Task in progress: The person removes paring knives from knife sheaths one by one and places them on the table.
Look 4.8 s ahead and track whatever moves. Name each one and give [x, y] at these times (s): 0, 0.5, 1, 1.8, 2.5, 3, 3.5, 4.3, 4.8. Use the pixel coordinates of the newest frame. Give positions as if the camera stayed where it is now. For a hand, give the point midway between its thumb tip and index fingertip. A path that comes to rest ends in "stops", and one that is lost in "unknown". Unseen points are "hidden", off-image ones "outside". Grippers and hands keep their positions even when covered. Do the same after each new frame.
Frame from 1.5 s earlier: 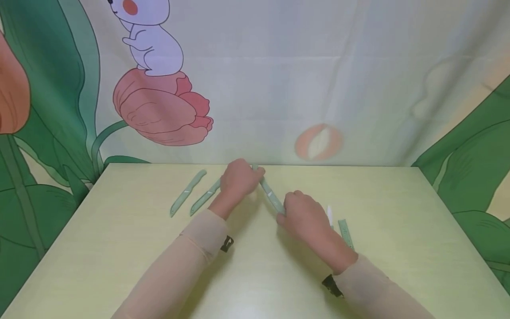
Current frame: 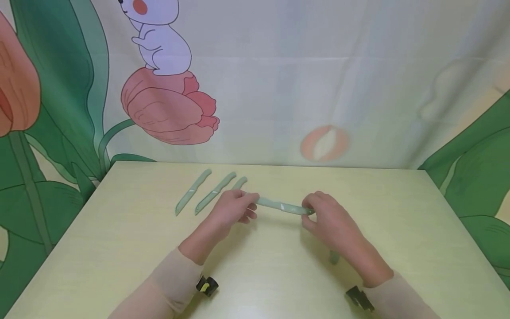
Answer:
paring knife with green handle and white blade: [278, 206] [279, 210] [280, 213] [280, 214] [279, 214] [278, 216] [276, 218] [276, 220] [278, 222]
green knife sheath: [296, 210] [298, 213] [300, 215] [299, 215] [299, 214] [297, 216] [296, 218] [296, 220] [297, 223]
left hand: [252, 195] [253, 202] [254, 206] [253, 206] [258, 199] [263, 207] [262, 213] [262, 216] [263, 218]

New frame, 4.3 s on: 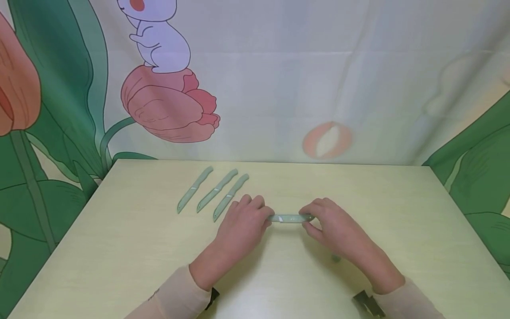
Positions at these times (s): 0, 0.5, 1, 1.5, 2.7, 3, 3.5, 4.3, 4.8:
right hand: [291, 215] [288, 213] [282, 218] stops

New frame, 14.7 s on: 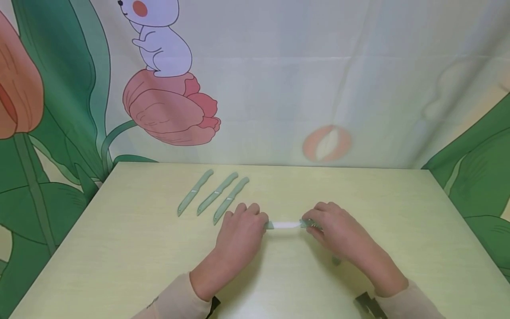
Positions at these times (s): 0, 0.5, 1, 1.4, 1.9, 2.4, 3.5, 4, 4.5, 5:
paring knife with green handle and white blade: [271, 225] [272, 223] [273, 220] [278, 216] [289, 215] [298, 225] hidden hidden [306, 243] [305, 251]
green knife sheath: [315, 224] [318, 222] [324, 217] [324, 215] [326, 214] [322, 223] [318, 232] [319, 232] [319, 232] [320, 237]
left hand: [254, 220] [255, 219] [257, 213] [262, 211] [274, 213] [283, 218] [296, 223] [299, 223] [296, 222] [290, 217]
right hand: [295, 219] [299, 216] [305, 211] [306, 203] [307, 204] [307, 210] [305, 223] [306, 223] [305, 217] [301, 214]

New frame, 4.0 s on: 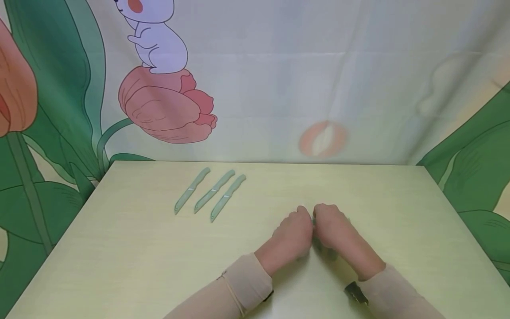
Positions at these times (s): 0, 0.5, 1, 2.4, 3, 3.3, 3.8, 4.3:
left hand: [296, 219] [293, 217] [287, 212] [234, 181] [236, 175] stops
right hand: [303, 219] [302, 213] [299, 209] [276, 205] [270, 204] [267, 204] [264, 204] [256, 206]

